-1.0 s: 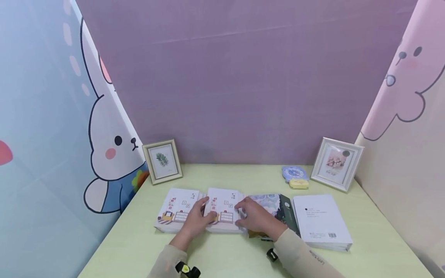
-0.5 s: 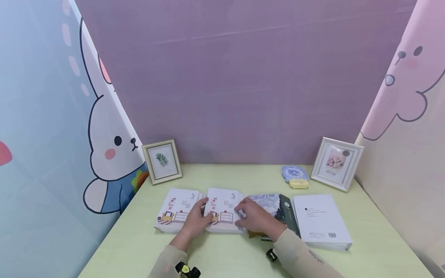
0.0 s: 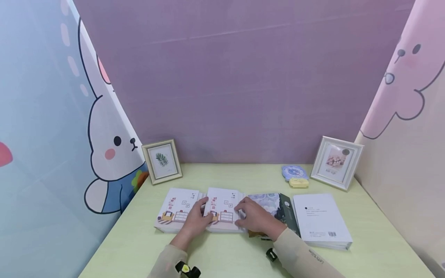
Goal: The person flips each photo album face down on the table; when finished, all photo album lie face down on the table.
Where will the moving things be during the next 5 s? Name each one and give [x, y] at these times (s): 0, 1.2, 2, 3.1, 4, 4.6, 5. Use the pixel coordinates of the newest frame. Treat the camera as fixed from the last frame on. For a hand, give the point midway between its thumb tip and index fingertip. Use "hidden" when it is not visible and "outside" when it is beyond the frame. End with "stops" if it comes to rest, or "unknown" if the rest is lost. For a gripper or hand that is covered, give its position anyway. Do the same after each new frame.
left hand: [209, 206] [209, 204] [206, 196] [212, 199] [214, 200] stops
right hand: [233, 218] [232, 218] [227, 213] [224, 206] [225, 200] [226, 199] [229, 197]

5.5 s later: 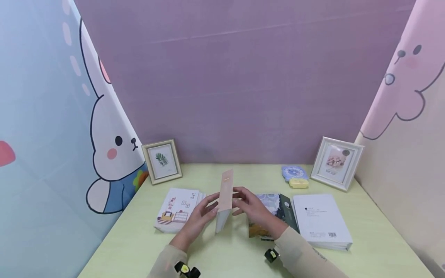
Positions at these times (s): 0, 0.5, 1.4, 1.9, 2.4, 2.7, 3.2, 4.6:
left hand: [216, 202] [216, 204] [217, 205] [218, 206] [219, 207] [219, 209] [221, 213] [221, 216]
right hand: [229, 194] [231, 194] [233, 192] [233, 196] [234, 197] [235, 198] [237, 204] [239, 211]

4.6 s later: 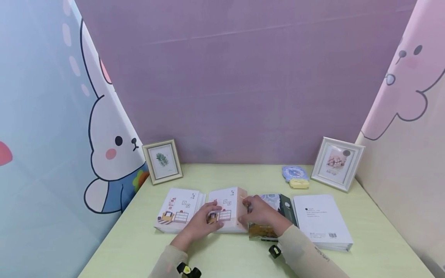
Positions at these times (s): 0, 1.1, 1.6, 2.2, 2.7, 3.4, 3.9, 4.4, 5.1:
left hand: [221, 217] [219, 215] [203, 204] [174, 198] [162, 197] [162, 201] [162, 201] stops
right hand: [239, 212] [238, 213] [233, 207] [216, 208] [206, 212] [195, 221] [192, 225] [188, 231] [188, 234]

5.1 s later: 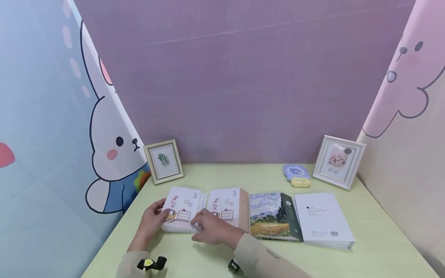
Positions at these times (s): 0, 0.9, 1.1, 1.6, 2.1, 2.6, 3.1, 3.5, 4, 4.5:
white illustrated photo album with peach spine: [183, 208] [183, 206] [184, 205] [185, 204] [186, 205] [187, 206] [190, 206] stops
left hand: [166, 204] [165, 197] [165, 197] [169, 199] [172, 200] [179, 202] [183, 204] [185, 206] [184, 209] [184, 210]
right hand: [189, 233] [188, 227] [188, 225] [188, 221] [187, 214] [191, 204] [194, 201] [198, 201] [201, 201] [202, 208]

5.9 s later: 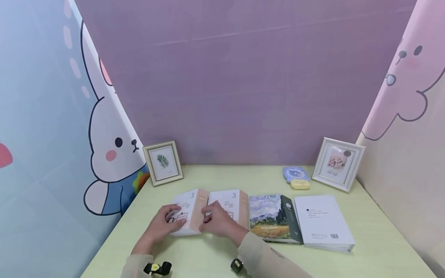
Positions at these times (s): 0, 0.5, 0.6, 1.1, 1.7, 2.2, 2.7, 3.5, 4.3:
left hand: [181, 214] [179, 214] [179, 214] [179, 215] [180, 215] [181, 209] [187, 200] [192, 186] [189, 186]
right hand: [198, 222] [196, 227] [197, 230] [195, 231] [196, 224] [206, 215] [226, 204] [280, 186] [313, 183]

